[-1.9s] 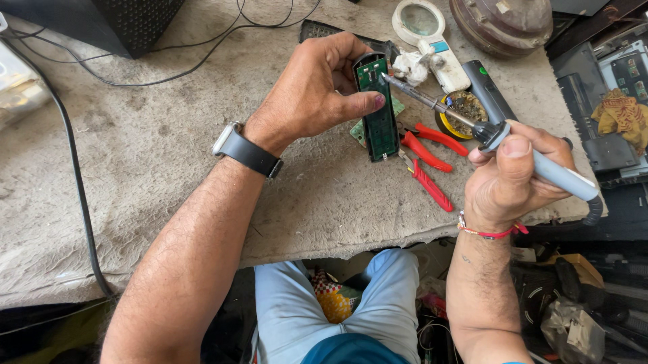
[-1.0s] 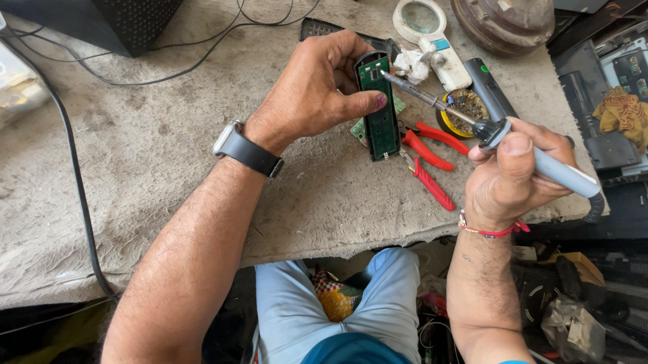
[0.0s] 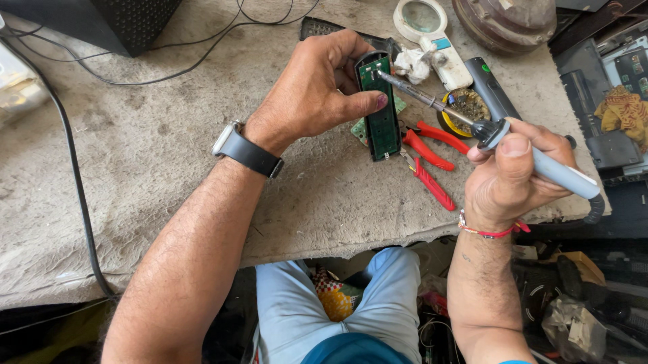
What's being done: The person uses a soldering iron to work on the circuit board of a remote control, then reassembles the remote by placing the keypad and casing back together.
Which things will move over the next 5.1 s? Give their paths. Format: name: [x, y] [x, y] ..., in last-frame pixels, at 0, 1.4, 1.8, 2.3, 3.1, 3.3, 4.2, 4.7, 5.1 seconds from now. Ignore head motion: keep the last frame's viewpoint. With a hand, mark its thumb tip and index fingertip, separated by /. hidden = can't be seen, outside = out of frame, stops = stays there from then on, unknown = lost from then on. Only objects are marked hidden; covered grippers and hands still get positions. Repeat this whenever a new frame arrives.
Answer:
soldering iron with grey handle: [490, 133] [503, 132] [498, 140] [486, 142] [490, 141] [492, 145] [490, 147] [500, 152] [559, 176]
remote casing with green circuit board: [379, 106] [379, 108] [376, 107] [376, 108] [379, 109] [379, 109] [378, 109] [377, 113] [367, 120]
left hand: [382, 102]/[374, 64] [383, 103]/[375, 68] [376, 99]/[377, 57] [376, 100]/[379, 58] [381, 103]/[377, 62] [381, 104]/[378, 61] [378, 104]/[379, 58] [376, 105]/[372, 66] [365, 114]/[372, 65]
right hand: [520, 142]/[511, 135] [533, 147]/[525, 133] [529, 153]/[519, 141] [515, 152]/[510, 143] [517, 154]/[517, 144] [522, 156]/[520, 146] [519, 156]/[524, 144] [526, 163]/[519, 152] [583, 191]/[576, 182]

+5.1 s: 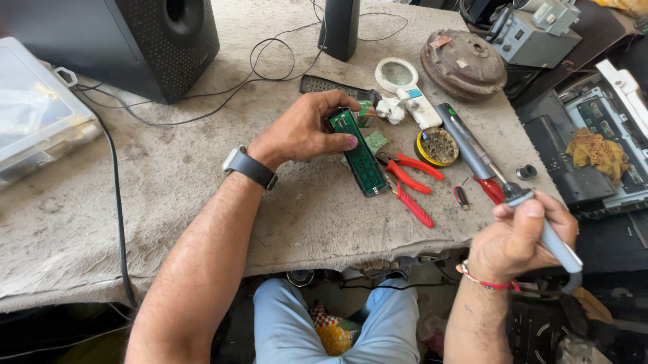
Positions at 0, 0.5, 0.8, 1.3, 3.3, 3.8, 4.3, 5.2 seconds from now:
soldering iron with grey handle: [514, 193] [635, 296] [615, 321] [553, 283] [483, 256] [483, 256] [483, 256] [578, 317]
remote casing with green circuit board: [357, 152] [353, 160] [345, 153] [302, 152] hidden hidden [331, 169] [318, 181]
left hand: [355, 147]/[360, 111] [345, 152]/[348, 129] [342, 152]/[346, 120] [298, 147]/[295, 123] unknown
right hand: [539, 207]/[536, 202] outside/[645, 317] outside/[619, 338] [602, 298]/[571, 295] [545, 356]/[498, 317] [546, 344]/[499, 314] [547, 277]/[503, 274] [636, 347]/[620, 346]

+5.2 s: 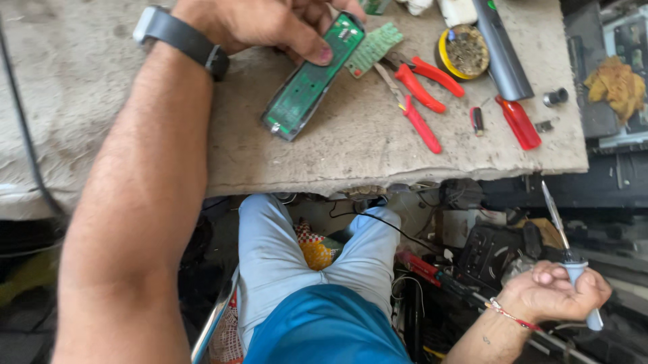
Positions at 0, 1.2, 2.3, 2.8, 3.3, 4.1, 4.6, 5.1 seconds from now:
soldering iron with grey handle: [571, 258] [566, 68] [465, 38] [458, 42] [451, 38] [450, 35] [440, 39] [441, 39]
remote casing with green circuit board: [314, 78] [325, 63] [371, 33] [373, 42] [375, 45] stops
left hand: [325, 64]/[361, 23] [327, 44]/[355, 1] [363, 28]/outside [364, 34]/outside [366, 35]/[363, 1] [367, 37]/[363, 3] stops
right hand: [600, 282]/[583, 279] [605, 69]/[581, 84] [529, 76]/[530, 78] [509, 83]/[522, 77] [505, 80]/[514, 74] stops

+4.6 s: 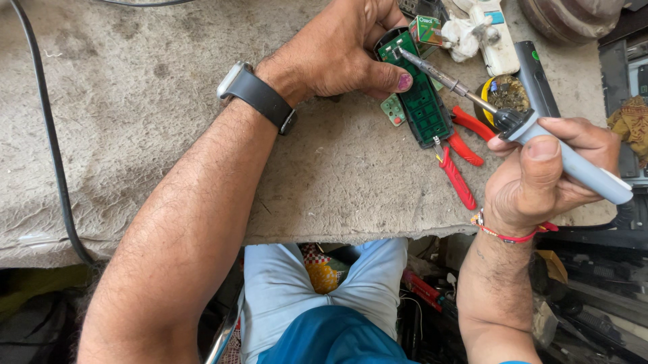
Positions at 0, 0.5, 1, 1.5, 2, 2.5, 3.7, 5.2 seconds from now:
soldering iron with grey handle: [514, 123] [516, 123] [543, 124] [570, 209] [586, 227] [505, 165] [502, 164] [496, 171]
remote casing with green circuit board: [414, 88] [413, 89] [414, 93] [395, 95] [383, 127] [379, 133] stops
left hand: [406, 80]/[406, 43] [407, 82]/[406, 45] [402, 87]/[406, 49] [387, 82]/[402, 46] [380, 109]/[388, 89] [380, 117]/[379, 98] stops
right hand: [546, 143]/[552, 131] [549, 142]/[556, 131] [582, 147]/[585, 132] [546, 233]/[587, 225] [558, 257]/[597, 247] [560, 191]/[527, 185] [550, 187]/[527, 182] [546, 191]/[525, 189]

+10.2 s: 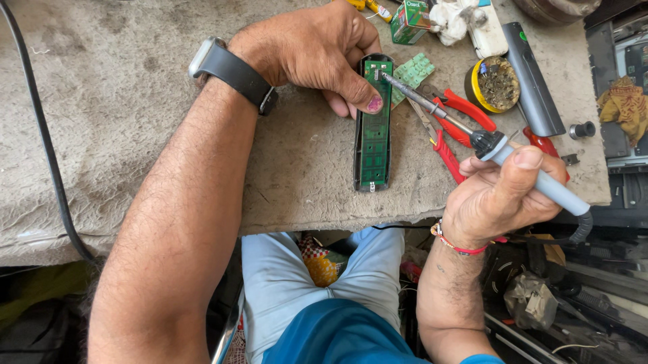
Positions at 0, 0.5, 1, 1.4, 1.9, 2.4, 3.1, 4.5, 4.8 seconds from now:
soldering iron with grey handle: [487, 145] [489, 144] [490, 143] [491, 144] [493, 144] [494, 147] [494, 144] [531, 141] [548, 133]
left hand: [374, 107]/[371, 86] [375, 105]/[372, 84] [374, 105]/[373, 86] [375, 104]/[373, 84] [375, 106]/[373, 86] [375, 105]/[373, 84] [375, 107]/[371, 87] [374, 106]/[382, 81] [374, 109]/[386, 83]
right hand: [537, 159]/[508, 163] [537, 157]/[509, 163] [540, 158]/[512, 163] [543, 157]/[515, 162] [544, 157]/[516, 165] [546, 157]/[514, 162] [545, 153]/[517, 155] [584, 159]/[543, 148] [592, 173]/[567, 147]

